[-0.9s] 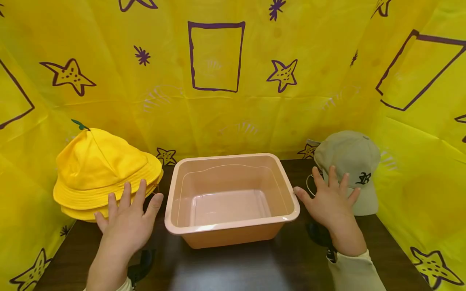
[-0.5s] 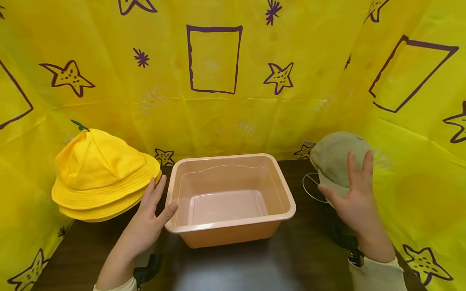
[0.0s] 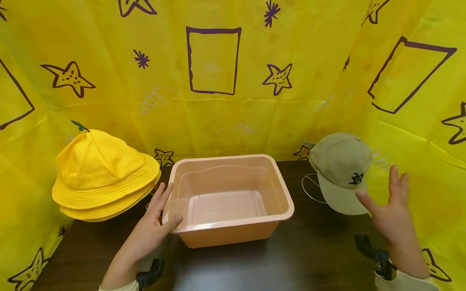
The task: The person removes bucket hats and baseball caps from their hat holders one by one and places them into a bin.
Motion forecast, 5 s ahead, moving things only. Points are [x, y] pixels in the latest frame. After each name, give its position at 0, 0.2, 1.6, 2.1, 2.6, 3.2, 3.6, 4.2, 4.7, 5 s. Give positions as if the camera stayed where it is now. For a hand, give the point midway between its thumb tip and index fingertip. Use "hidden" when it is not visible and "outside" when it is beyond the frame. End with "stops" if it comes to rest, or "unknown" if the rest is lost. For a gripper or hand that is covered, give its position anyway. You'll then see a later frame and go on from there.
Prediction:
pale green baseball cap with gothic letter logo: [342, 168] [342, 168] [342, 168] [345, 167] [345, 166] [345, 164] [345, 163] [353, 154] [359, 141] [351, 133]
right hand: [380, 181] [384, 186] [377, 206] [378, 204] unknown

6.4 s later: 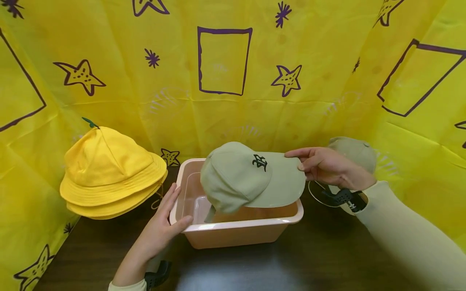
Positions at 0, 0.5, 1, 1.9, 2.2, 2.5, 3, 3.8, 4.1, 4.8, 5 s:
pale green baseball cap with gothic letter logo: [248, 178] [234, 191] [233, 199] [233, 202] [229, 206] [224, 208] [214, 210] [210, 208] stops
right hand: [289, 162] [266, 169] [258, 180] [259, 191] [243, 200] [234, 210] [219, 222] [214, 228] [216, 229] [211, 229] [212, 229]

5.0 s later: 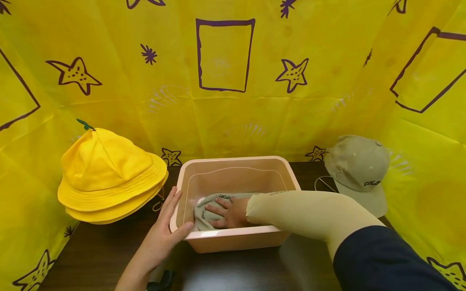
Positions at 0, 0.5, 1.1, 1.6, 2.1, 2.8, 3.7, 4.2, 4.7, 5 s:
pale green baseball cap with gothic letter logo: [210, 213] [208, 213] [236, 213] stops
khaki baseball cap with black word logo: [358, 169] [358, 169] [358, 169] [358, 169] [358, 169] [358, 169] [364, 176] [365, 176] [371, 170] [380, 167]
right hand: [215, 232] [212, 228] [245, 183] [312, 175] [373, 165] [382, 149] [372, 155] [377, 154] [391, 152] [404, 150]

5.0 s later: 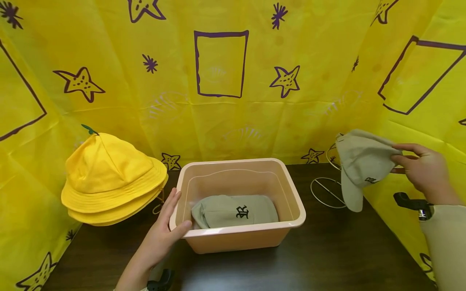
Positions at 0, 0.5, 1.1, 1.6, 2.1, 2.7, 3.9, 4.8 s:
khaki baseball cap with black word logo: [366, 163] [385, 159] [392, 140] [360, 132] [307, 142] [254, 165] [235, 198] [232, 204]
right hand: [392, 150] [417, 141] [433, 113] [396, 100] [333, 110] [265, 134] [236, 174] [231, 190]

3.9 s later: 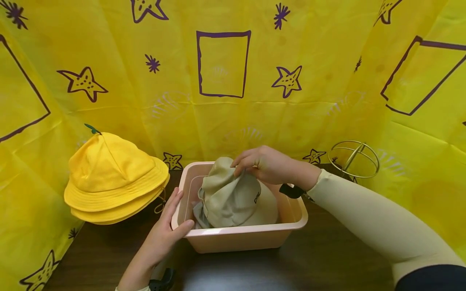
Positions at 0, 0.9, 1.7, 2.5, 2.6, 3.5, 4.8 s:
khaki baseball cap with black word logo: [236, 198] [234, 204] [225, 211] [218, 208] [217, 209] stops
right hand: [237, 174] [232, 190] [218, 208] [209, 230] [209, 230] [209, 234] [208, 224]

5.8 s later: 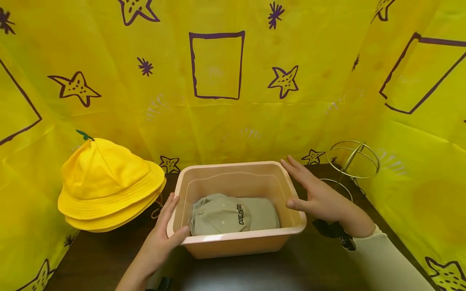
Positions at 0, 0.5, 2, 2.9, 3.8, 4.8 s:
left hand: [180, 213] [180, 214] [181, 209] [98, 179] [93, 149] [102, 157]
right hand: [281, 184] [281, 204] [284, 203] unknown

